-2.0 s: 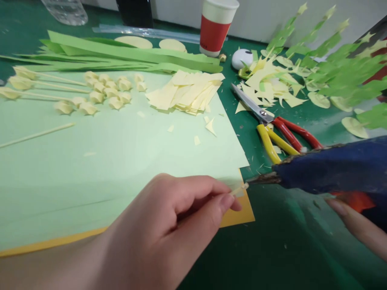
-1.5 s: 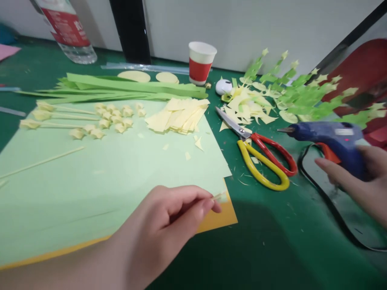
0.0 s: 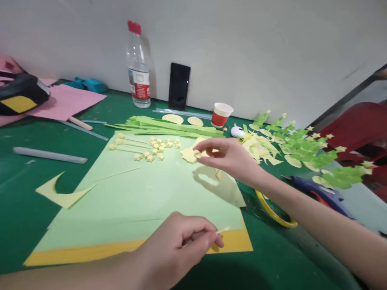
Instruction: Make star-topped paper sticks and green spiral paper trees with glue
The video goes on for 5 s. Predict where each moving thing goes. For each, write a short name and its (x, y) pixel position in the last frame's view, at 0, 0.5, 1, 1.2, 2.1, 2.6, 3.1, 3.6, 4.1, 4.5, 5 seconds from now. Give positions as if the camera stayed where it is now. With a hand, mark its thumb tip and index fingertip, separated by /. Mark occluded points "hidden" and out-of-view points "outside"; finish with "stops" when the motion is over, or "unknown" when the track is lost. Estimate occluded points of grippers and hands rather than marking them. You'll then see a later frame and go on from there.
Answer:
thin yellow paper stick: (218, 233) (234, 220) (240, 209) (242, 213) (250, 229) (253, 230) (250, 229) (249, 229) (249, 229) (249, 229) (247, 227)
folded yellow paper star: (197, 154) (320, 203) (316, 186) (312, 188) (297, 209) (300, 213) (297, 213) (298, 212) (297, 212) (296, 213) (294, 212)
left hand: (217, 230)/(221, 259) (251, 217)/(250, 250) (286, 206)/(273, 228) (284, 206)/(272, 224) (278, 219)/(283, 238) (284, 225)/(287, 238) (281, 222)/(273, 236) (280, 221)/(271, 237) (277, 223)/(275, 238) (276, 221)/(274, 237) (277, 223)/(273, 241)
right hand: (193, 160)/(193, 155) (320, 216)/(341, 204) (323, 184)/(330, 181) (327, 193)/(329, 185) (287, 218)/(323, 206) (291, 223)/(330, 213) (310, 223)/(297, 201) (295, 224)/(327, 216) (291, 222)/(320, 209) (291, 225)/(320, 213) (285, 219)/(314, 207)

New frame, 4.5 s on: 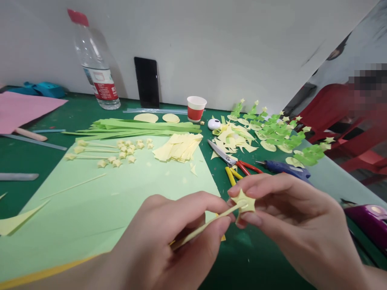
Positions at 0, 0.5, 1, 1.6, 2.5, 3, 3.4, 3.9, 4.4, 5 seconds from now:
thin yellow paper stick: (207, 225) (206, 222) (214, 242) (225, 258) (67, 183) (92, 175) (91, 170) (85, 175) stops
folded yellow paper star: (244, 202) (242, 202) (238, 192) (221, 214) (22, 165) (60, 170) (59, 170) (52, 177) stops
thin yellow paper stick: (74, 186) (74, 186) (74, 186) (74, 186) (74, 186) (74, 186) (74, 186) (74, 186) (80, 184) (139, 231)
left hand: (220, 215)/(224, 230) (222, 217)/(223, 235) (188, 170)/(208, 163) (218, 218)/(229, 207) (32, 165)/(20, 170) (54, 167)/(54, 159) (61, 171)/(55, 169) (27, 173)/(30, 176) (51, 196)/(51, 203) (118, 219)/(123, 221)
right hand: (235, 216)/(248, 203) (230, 211)/(244, 196) (234, 202)/(237, 189) (226, 220)/(216, 202) (206, 210)/(202, 209) (204, 206)/(202, 204) (206, 206)/(204, 205) (204, 205)/(202, 206) (203, 210)/(206, 213) (165, 225)/(158, 230)

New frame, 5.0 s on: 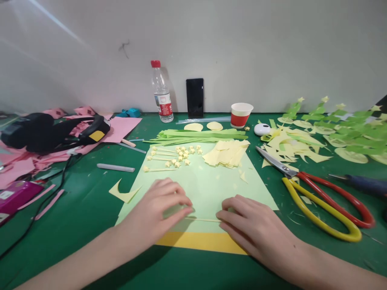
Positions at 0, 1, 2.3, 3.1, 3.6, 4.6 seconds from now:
thin yellow paper stick: (162, 170) (163, 169) hidden (183, 166) stops
folded yellow paper star: (146, 169) (147, 168) hidden (155, 168) stops
thin yellow paper stick: (203, 219) (213, 218) (211, 207) (284, 240) (300, 243) (300, 251)
left hand: (188, 205)/(190, 208) (148, 172)/(146, 164) (160, 175)/(166, 179) (299, 234)/(287, 258) (308, 267)/(273, 271) (290, 263)/outside
right hand: (225, 220)/(216, 224) (228, 216)/(216, 220) (231, 205)/(230, 220) (296, 211)/(290, 221) (313, 223)/(322, 238) (292, 235)/(305, 248)

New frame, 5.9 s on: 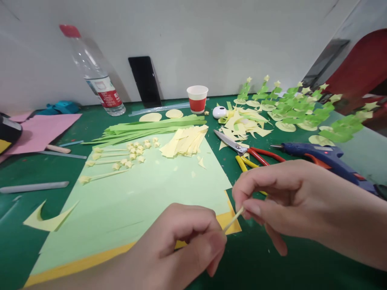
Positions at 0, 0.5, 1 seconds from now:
thin yellow paper stick: (229, 226) (208, 238) (206, 244)
left hand: (222, 228)/(204, 272) (224, 223)/(199, 264) (227, 219)/(227, 254)
right hand: (238, 220)/(244, 228) (240, 205)/(243, 215) (222, 210)/(236, 210)

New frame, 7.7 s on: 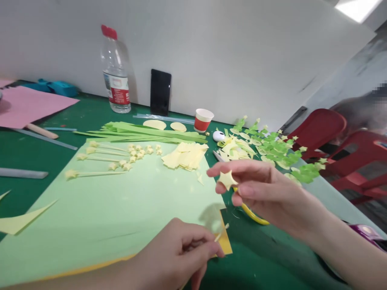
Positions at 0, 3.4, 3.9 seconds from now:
folded yellow paper star: (227, 180) (233, 225) (233, 225)
left hand: (219, 244)/(220, 272) (219, 243)/(219, 278) (220, 245)/(210, 283)

